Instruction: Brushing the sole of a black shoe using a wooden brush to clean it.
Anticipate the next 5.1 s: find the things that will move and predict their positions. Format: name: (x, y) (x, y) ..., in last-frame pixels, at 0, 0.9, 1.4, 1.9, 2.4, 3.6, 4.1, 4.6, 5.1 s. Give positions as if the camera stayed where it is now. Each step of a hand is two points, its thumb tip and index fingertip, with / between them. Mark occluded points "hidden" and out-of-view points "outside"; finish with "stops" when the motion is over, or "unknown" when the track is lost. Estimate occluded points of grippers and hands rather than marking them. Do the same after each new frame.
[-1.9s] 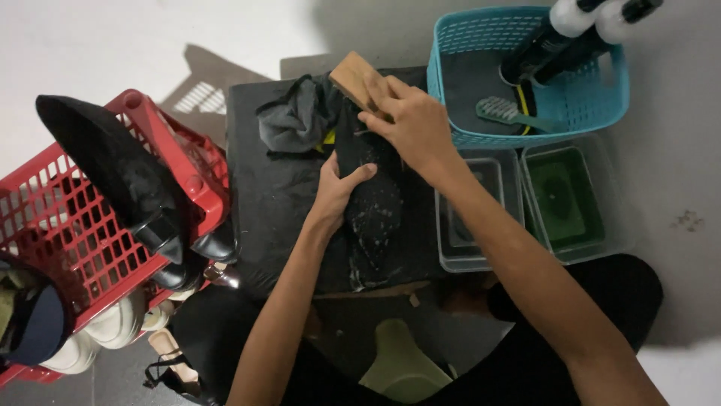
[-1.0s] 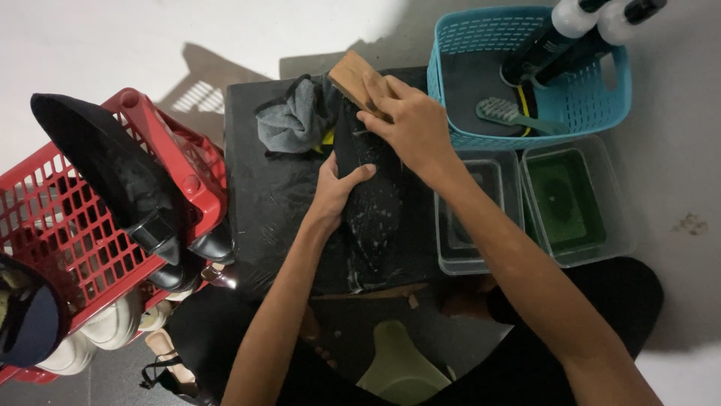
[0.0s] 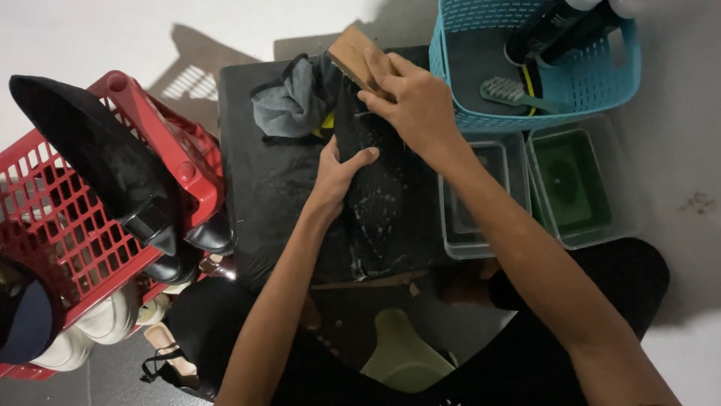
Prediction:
wooden brush: (365, 63) (365, 62) (364, 79) (369, 85) (388, 69) (369, 98) stops
black pointed shoe: (374, 167) (369, 161) (372, 171) (368, 173) (369, 170) (368, 183) stops
right hand: (364, 94)/(367, 47) (356, 96)/(365, 70) (358, 115)/(366, 79) (369, 122)/(375, 96) (372, 102)/(387, 76) (365, 131)/(371, 104) (368, 128)/(381, 110) (365, 132)/(382, 117) (371, 135)/(374, 93)

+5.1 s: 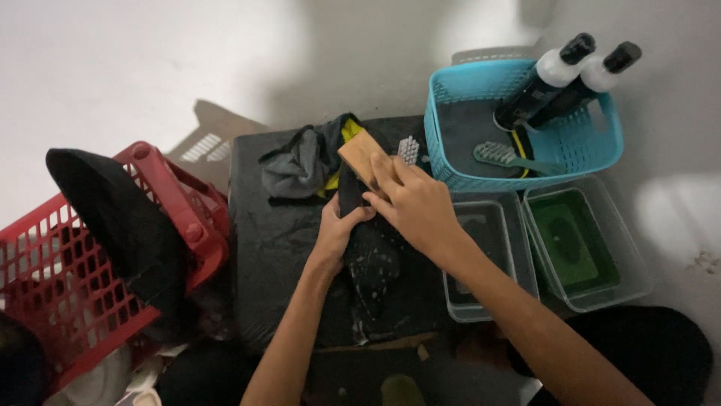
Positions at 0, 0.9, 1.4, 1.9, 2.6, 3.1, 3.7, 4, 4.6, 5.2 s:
wooden brush: (371, 164) (370, 166) (372, 164) (378, 142) (375, 139) (378, 149) (369, 141) (356, 152) (362, 109) (368, 104)
black pointed shoe: (370, 237) (370, 235) (370, 235) (368, 226) (370, 221) (371, 231) (370, 225) (373, 221) (367, 196) (364, 195)
left hand: (371, 211)/(364, 188) (369, 214)/(363, 193) (372, 212)/(368, 196) (374, 218)/(361, 202) (366, 214)/(365, 190) (366, 219)/(365, 192) (367, 218)/(365, 187) (365, 215)/(361, 190) (361, 187)/(357, 153) (357, 185)/(355, 156)
right hand: (371, 195)/(372, 158) (367, 194)/(373, 163) (367, 196)/(372, 159) (371, 173)/(376, 130) (376, 172)/(378, 124) (379, 175)/(382, 127) (376, 174)/(369, 130) (378, 183)/(364, 149) (371, 143)/(371, 106) (380, 140)/(374, 95)

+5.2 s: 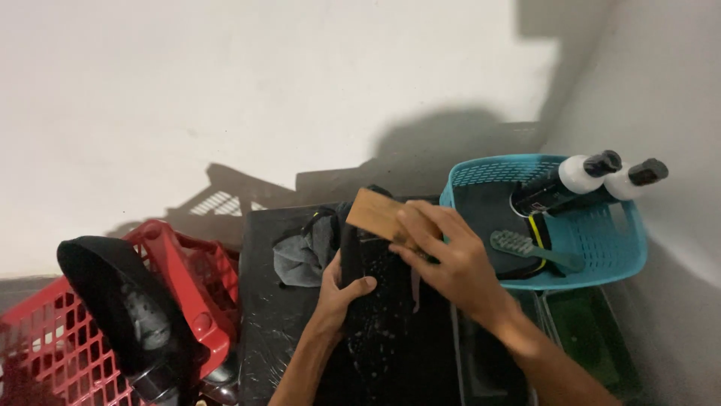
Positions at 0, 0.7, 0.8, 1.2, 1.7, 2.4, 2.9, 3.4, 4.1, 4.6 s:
wooden brush: (389, 220) (392, 257) (389, 261) (384, 260) (381, 258) (381, 252) (393, 239) (394, 242) (399, 253) (391, 276)
black pointed shoe: (377, 291) (380, 313) (379, 311) (378, 311) (377, 313) (380, 310) (381, 305) (383, 306) (386, 308) (386, 318)
left hand: (371, 283)/(370, 247) (380, 301)/(369, 265) (382, 303)/(371, 268) (382, 298)/(369, 269) (386, 295)/(371, 269) (390, 297)/(374, 273) (389, 302)/(376, 273) (388, 302)/(378, 268) (396, 304)/(384, 275) (395, 306)/(384, 276)
right hand: (399, 253)/(397, 215) (399, 289)/(398, 250) (394, 292)/(392, 257) (386, 288)/(386, 261) (382, 286)/(383, 255) (378, 280)/(387, 249) (393, 267)/(401, 248) (398, 280)/(401, 259) (400, 285)/(404, 261) (397, 306)/(393, 285)

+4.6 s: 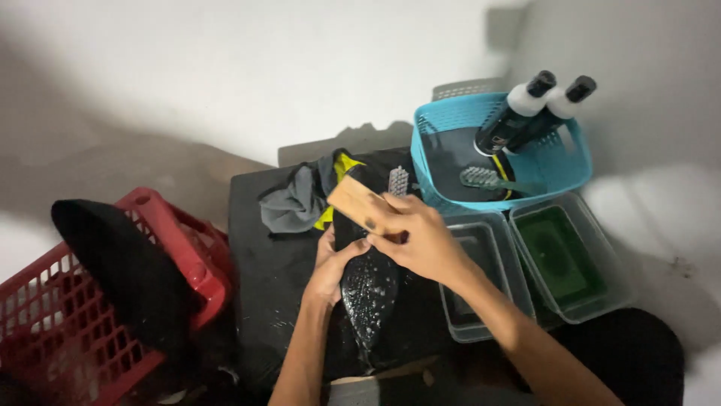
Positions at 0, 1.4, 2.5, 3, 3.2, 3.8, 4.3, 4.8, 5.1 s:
wooden brush: (365, 209) (389, 212) (392, 268) (396, 264) (395, 270) (394, 261) (401, 305) (397, 280) (388, 275)
black pointed shoe: (367, 259) (363, 255) (365, 250) (362, 251) (361, 248) stops
left hand: (374, 246)/(362, 223) (367, 246)/(357, 217) (352, 223)/(351, 213) (355, 223)/(347, 213) (352, 224)/(348, 212) (360, 236)/(352, 216) (362, 238)/(354, 221) (353, 236)/(357, 222) (351, 234)/(354, 222)
right hand: (374, 237)/(367, 216) (378, 238)/(389, 204) (400, 299)/(399, 243) (406, 288)/(392, 246) (403, 301)/(398, 265) (397, 291)/(402, 258) (408, 331)/(397, 293) (405, 301)/(401, 259) (394, 300)/(393, 258)

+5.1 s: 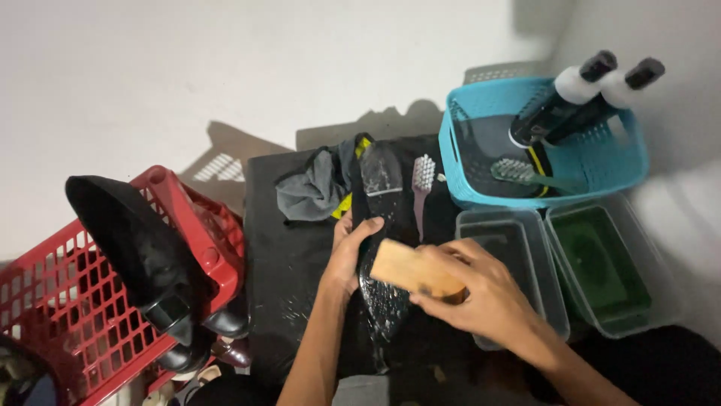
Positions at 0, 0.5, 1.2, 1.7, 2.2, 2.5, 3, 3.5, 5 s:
wooden brush: (416, 271) (412, 268) (403, 302) (418, 310) (608, 246) (605, 242) (589, 240) (589, 247) (406, 226)
left hand: (376, 225)/(378, 213) (357, 203)/(369, 204) (379, 219)/(379, 207) (380, 220)/(381, 208) (380, 218)/(382, 210) (379, 217)/(381, 206) (380, 215)/(383, 200) (382, 214)/(385, 204) (367, 203)/(373, 204)
right hand: (420, 297)/(422, 253) (414, 302)/(427, 261) (417, 326)/(405, 286) (426, 338)/(421, 289) (618, 288)/(632, 232) (598, 262)/(636, 242) (580, 255)/(616, 244) (591, 251)/(609, 243) (405, 257)/(421, 227)

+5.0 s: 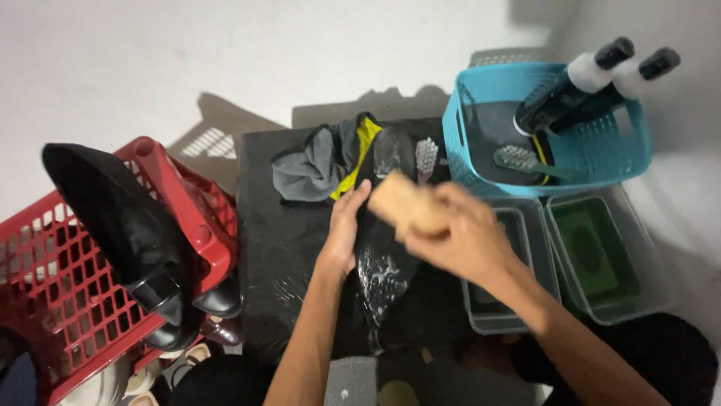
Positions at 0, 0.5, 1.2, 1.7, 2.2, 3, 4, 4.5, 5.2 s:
wooden brush: (408, 206) (397, 236) (391, 281) (406, 253) (410, 243) (383, 318) (404, 254) (397, 267) (416, 232)
left hand: (366, 182)/(372, 184) (364, 185)/(368, 183) (361, 186)/(356, 184) (365, 175)/(362, 178) (365, 177)/(365, 177) (372, 189)/(384, 183) (367, 190)/(368, 187) (374, 187)/(375, 180) (368, 188)/(370, 184)
right hand: (406, 238)/(423, 208) (399, 263)/(406, 233) (404, 305)/(396, 267) (405, 283)/(419, 243) (411, 273)/(423, 233) (398, 336)/(385, 298) (404, 280)/(419, 246) (400, 291)/(410, 262) (414, 260)/(431, 227)

